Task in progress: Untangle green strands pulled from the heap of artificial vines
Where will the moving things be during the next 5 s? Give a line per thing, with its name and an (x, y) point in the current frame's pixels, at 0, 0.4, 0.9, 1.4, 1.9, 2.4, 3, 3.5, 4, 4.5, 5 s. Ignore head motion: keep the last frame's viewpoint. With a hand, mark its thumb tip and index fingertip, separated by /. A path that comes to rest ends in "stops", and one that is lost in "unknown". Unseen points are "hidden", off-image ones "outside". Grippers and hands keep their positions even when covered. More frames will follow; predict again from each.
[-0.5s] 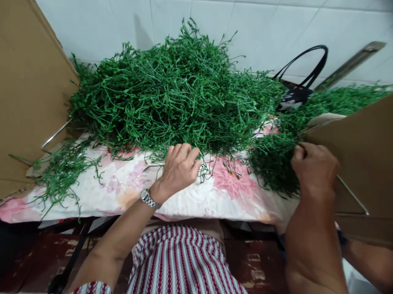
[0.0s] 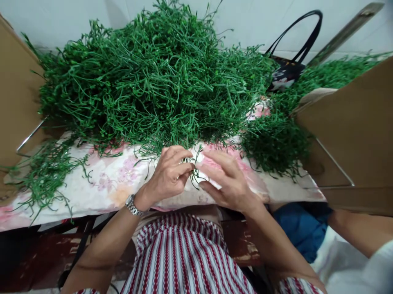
small bunch of green vine strands: (195, 174) (200, 183) (204, 187) (202, 191) (198, 191) (206, 185) (196, 200) (209, 183) (207, 183) (204, 184) (205, 191)
left hand: (188, 169)/(193, 173) (193, 178)/(195, 185) (197, 181)/(195, 187) (198, 187)/(189, 195) (197, 185)/(189, 193) (199, 180)/(196, 190) (189, 190)/(184, 198) (199, 172)/(206, 172) (199, 176)/(201, 177) (198, 180)/(197, 187) (199, 187)/(193, 193)
right hand: (203, 180)/(200, 162) (192, 186)/(192, 170) (202, 188)/(198, 183) (204, 192)/(205, 197) (238, 179)/(227, 180) (201, 186)/(197, 168) (207, 198)/(212, 203) (209, 177)/(200, 173) (203, 184)/(201, 180) (202, 186)/(202, 186) (204, 191)/(204, 195)

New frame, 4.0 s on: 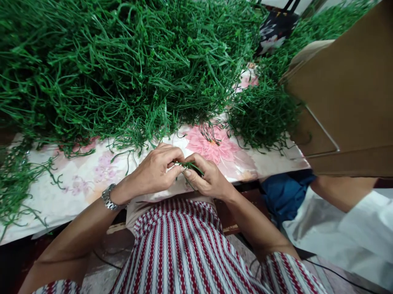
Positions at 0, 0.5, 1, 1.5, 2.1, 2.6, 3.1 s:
small bunch of green vine strands: (190, 169) (187, 171) (188, 178) (187, 185) (188, 197) (190, 155) (183, 157)
left hand: (179, 163)/(182, 165) (179, 168)/(179, 175) (181, 175)/(174, 183) (178, 183)/(174, 192) (177, 192)/(171, 201) (178, 157)/(178, 163) (175, 156)/(171, 164)
right hand: (185, 172)/(184, 167) (184, 174)/(185, 173) (188, 178)/(188, 182) (194, 184)/(192, 192) (189, 198)/(200, 199) (193, 148)/(193, 153) (177, 163)/(180, 158)

